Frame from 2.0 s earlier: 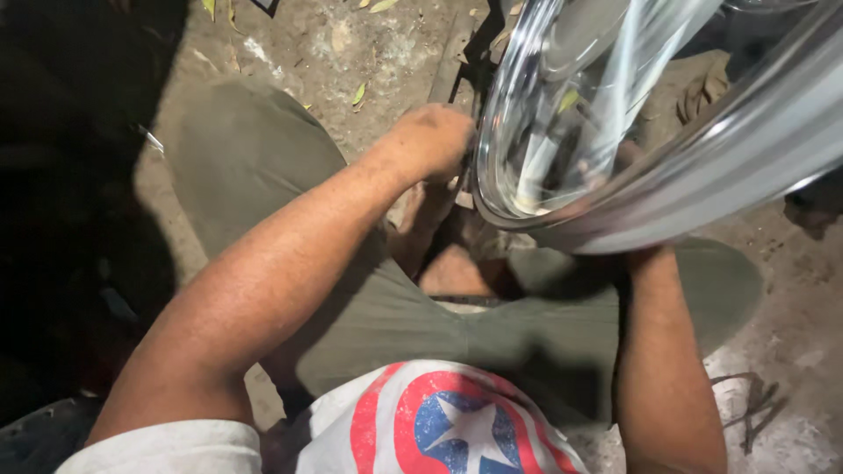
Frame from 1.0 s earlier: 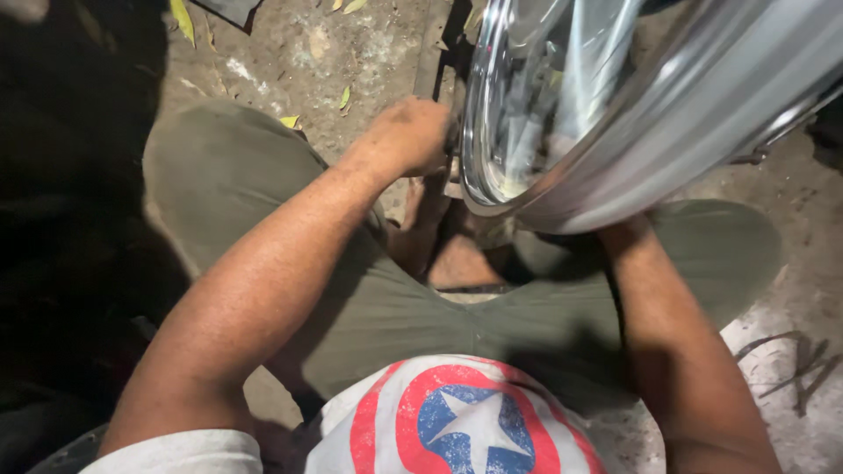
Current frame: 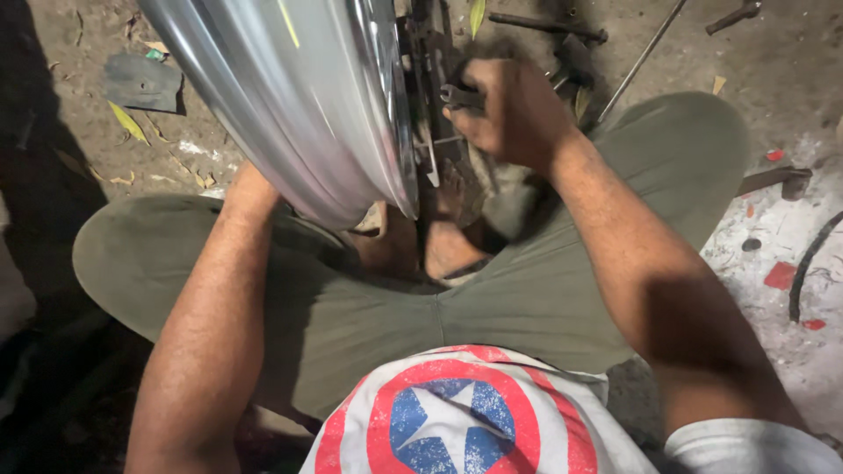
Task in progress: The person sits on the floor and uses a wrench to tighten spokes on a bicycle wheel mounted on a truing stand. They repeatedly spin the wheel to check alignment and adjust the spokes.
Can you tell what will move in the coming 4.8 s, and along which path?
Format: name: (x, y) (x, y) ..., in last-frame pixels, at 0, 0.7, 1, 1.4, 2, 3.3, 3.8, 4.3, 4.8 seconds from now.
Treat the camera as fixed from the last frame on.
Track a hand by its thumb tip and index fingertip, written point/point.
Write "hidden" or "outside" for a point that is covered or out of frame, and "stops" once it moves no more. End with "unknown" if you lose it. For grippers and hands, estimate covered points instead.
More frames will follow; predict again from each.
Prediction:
small metal spoke wrench: (462, 97) (458, 99) (461, 96) (462, 97) (430, 137) stops
right hand: (453, 116)/(477, 101) (449, 117)/(469, 98) (451, 114)/(466, 91) (448, 115)/(467, 76) (441, 153)/(439, 119) (447, 141)/(434, 123) (443, 144)/(438, 132) (444, 146)/(433, 130) (442, 142)/(432, 121)

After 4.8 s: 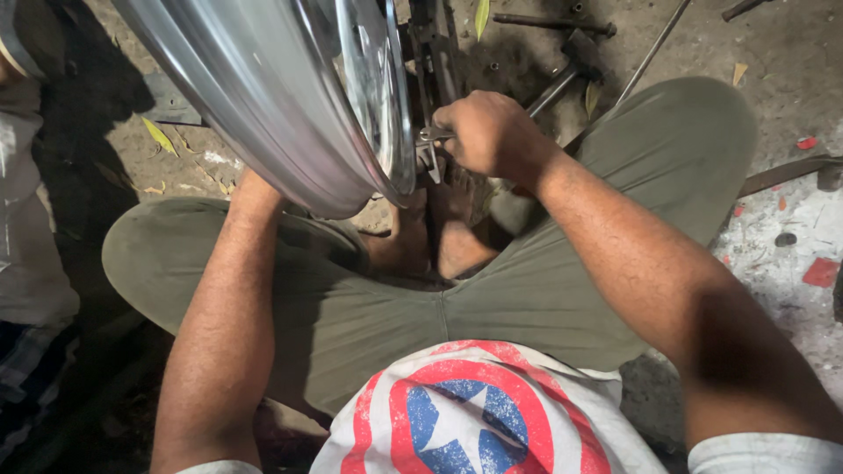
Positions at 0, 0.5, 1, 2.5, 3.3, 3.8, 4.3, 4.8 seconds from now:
chrome spoked wheel: hidden (280, 75) (265, 70) (287, 85) (281, 92) stops

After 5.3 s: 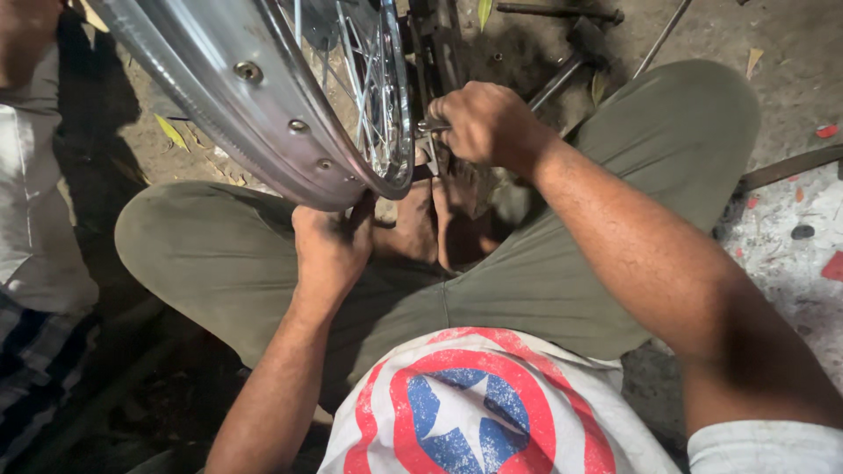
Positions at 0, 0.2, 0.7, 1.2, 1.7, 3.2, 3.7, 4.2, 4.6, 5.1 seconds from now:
chrome spoked wheel: (274, 86) (270, 76) (271, 67) outside outside outside outside outside outside outside
left hand: (371, 196)/(367, 183) (369, 196)/(366, 182) (373, 193)/(368, 166) (379, 171)/(379, 151) (384, 162)/(379, 131) (375, 162)/(353, 99) (372, 163)/(373, 117) (380, 159)/(371, 101) (381, 168)/(374, 125) (386, 175)/(383, 124)
right hand: (450, 129)/(441, 112) (449, 128)/(437, 111) (421, 131)/(429, 133) (418, 140)/(399, 112) (431, 148)/(404, 115) (448, 94)/(438, 90) (422, 103)/(413, 109) (477, 60)/(460, 41) (452, 111)/(436, 85) (451, 171)/(429, 129)

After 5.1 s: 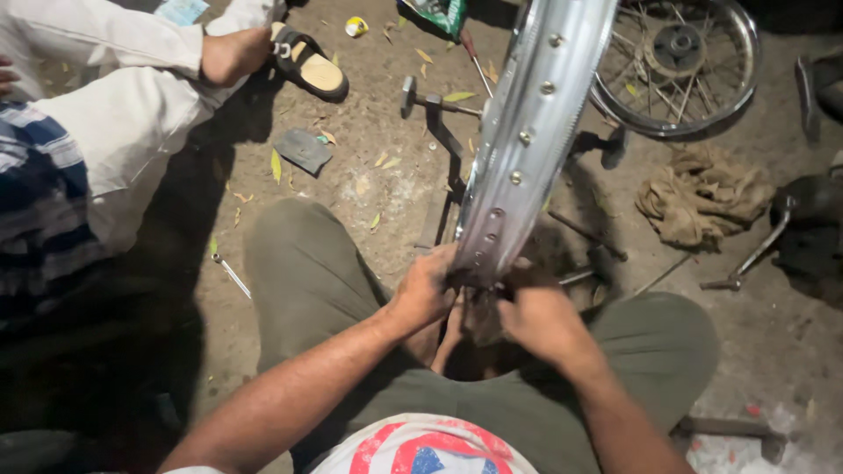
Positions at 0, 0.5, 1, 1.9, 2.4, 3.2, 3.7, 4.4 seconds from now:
chrome spoked wheel: (533, 132) (515, 143) (510, 137) (507, 143) (499, 132) (523, 163) (529, 181) (591, 210)
small metal spoke wrench: hidden hidden hidden hidden (494, 290) (643, 268) (652, 251) hidden
left hand: (456, 283)/(477, 249) (450, 281)/(456, 239) (448, 280)/(460, 247) (451, 282)/(463, 256) (449, 279)/(460, 254) (504, 195)/(534, 124) (421, 182)/(428, 162) (431, 258)/(440, 240)
right hand: (503, 303)/(501, 268) (501, 301)/(509, 261) (500, 289)/(503, 265) (496, 273)/(508, 256) (505, 287)/(513, 282) (633, 254)/(633, 262) (641, 257)/(642, 250) (591, 274)/(589, 263)

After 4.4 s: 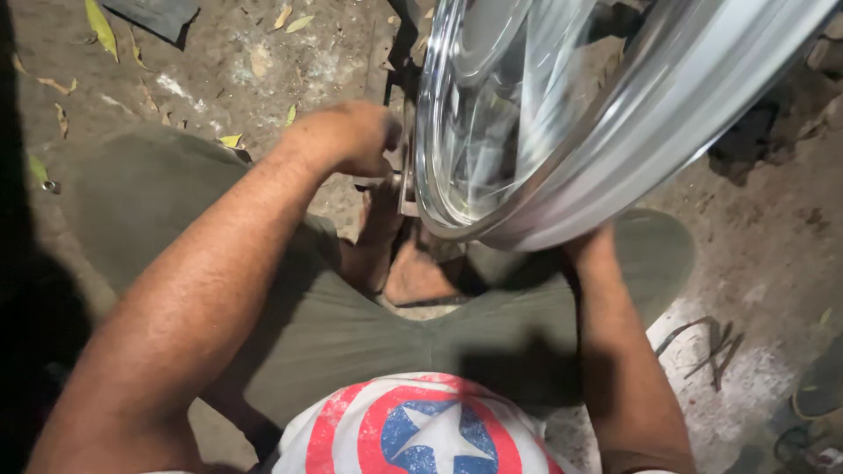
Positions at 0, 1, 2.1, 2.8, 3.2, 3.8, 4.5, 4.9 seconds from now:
chrome spoked wheel: (586, 105) (585, 112) (426, 94) hidden hidden hidden hidden hidden
small metal spoke wrench: hidden hidden (498, 164) (480, 177) (480, 176) (466, 177) stops
left hand: (383, 172)/(390, 145) (387, 181)/(389, 162) (370, 151)/(370, 133) unknown
right hand: (563, 176)/(558, 161) (482, 191)/(482, 176) (484, 176)/(498, 170) (476, 191)/(485, 171) (476, 196)/(484, 166) (463, 198)/(473, 179) (471, 193)/(473, 183) (470, 192)/(469, 177)

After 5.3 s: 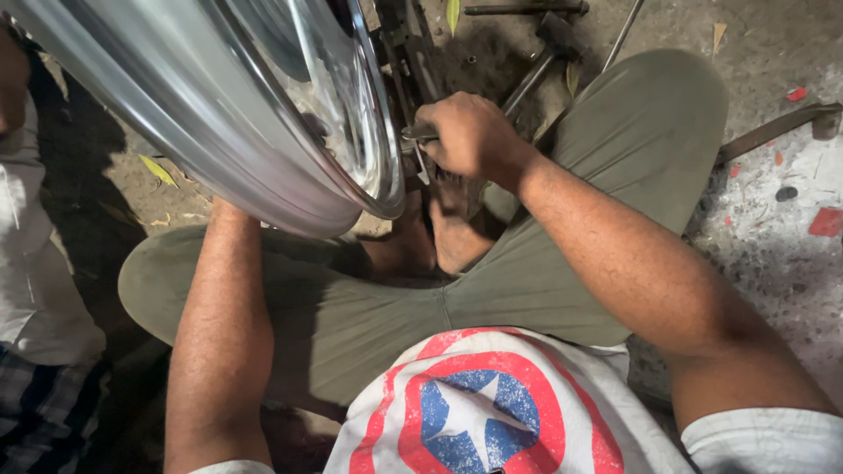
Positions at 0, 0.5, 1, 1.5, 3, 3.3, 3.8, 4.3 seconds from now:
right hand: (430, 147)/(423, 132) (428, 147)/(424, 132) (427, 146)/(424, 128) (426, 145)/(426, 132) (442, 124)/(427, 103) (445, 117)/(426, 94) (456, 117)/(444, 95) (451, 128)/(436, 94)

